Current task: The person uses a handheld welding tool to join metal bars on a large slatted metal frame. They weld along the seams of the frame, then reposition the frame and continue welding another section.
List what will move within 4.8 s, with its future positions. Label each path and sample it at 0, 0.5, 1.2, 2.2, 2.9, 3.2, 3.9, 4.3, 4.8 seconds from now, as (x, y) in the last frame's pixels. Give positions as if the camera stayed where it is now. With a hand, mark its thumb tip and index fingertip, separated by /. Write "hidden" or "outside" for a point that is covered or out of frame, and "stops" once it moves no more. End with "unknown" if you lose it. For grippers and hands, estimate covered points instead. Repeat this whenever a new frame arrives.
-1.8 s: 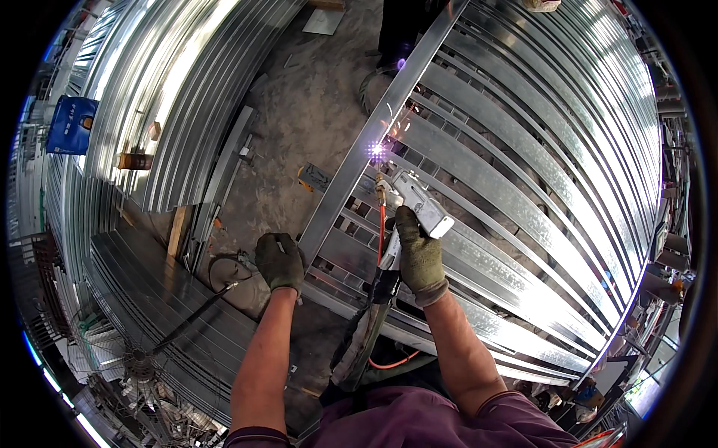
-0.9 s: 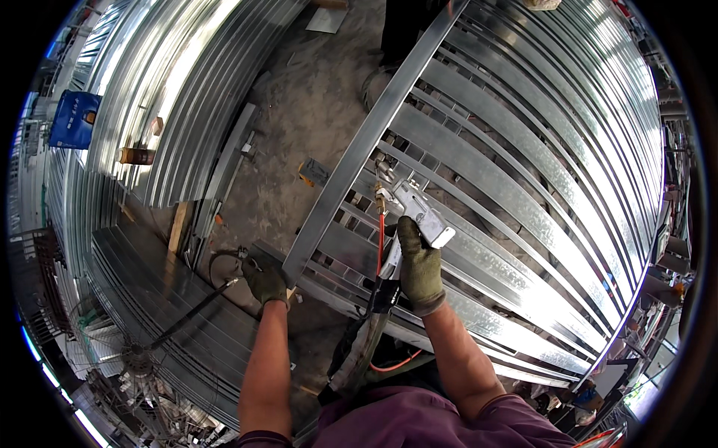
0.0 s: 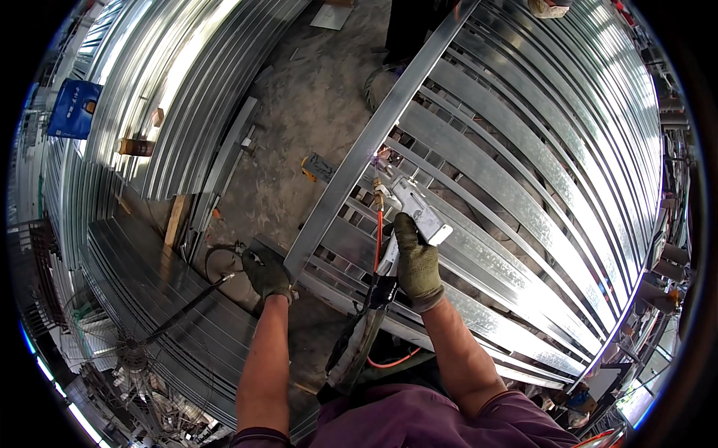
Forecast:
silver handheld welding gun: (414, 208) (412, 210) (411, 212) (409, 216) (407, 217) (407, 218) (406, 221) stops
right hand: (397, 222)/(395, 218) (397, 225)/(395, 218) (396, 227)/(393, 227) (394, 229)/(389, 232) (390, 234)/(388, 229) (389, 235)/(387, 232) (392, 234)/(385, 240) (391, 237)/(385, 237) (389, 239)/(384, 239)

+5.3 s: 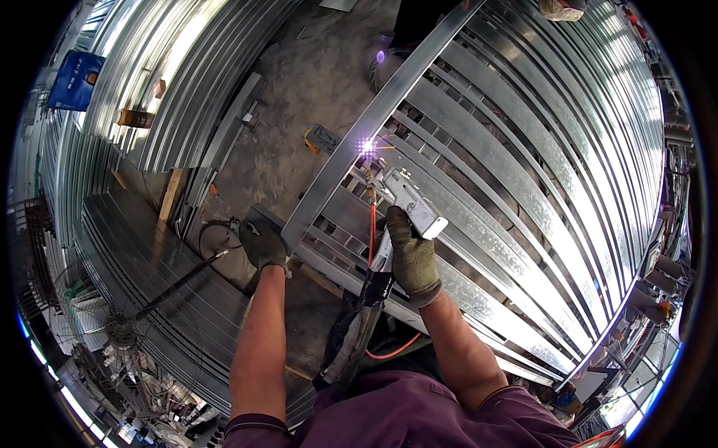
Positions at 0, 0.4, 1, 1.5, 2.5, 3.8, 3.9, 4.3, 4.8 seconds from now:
silver handheld welding gun: (408, 198) (408, 200) (406, 203) (404, 203) (405, 202) (398, 218) stops
right hand: (390, 213)/(386, 212) (390, 215)/(385, 215) (388, 218)/(384, 218) (389, 217)/(381, 223) (387, 218)/(383, 215) (382, 233)/(377, 230) (382, 233)/(377, 231) (378, 236)/(375, 234) (377, 238)/(373, 235)

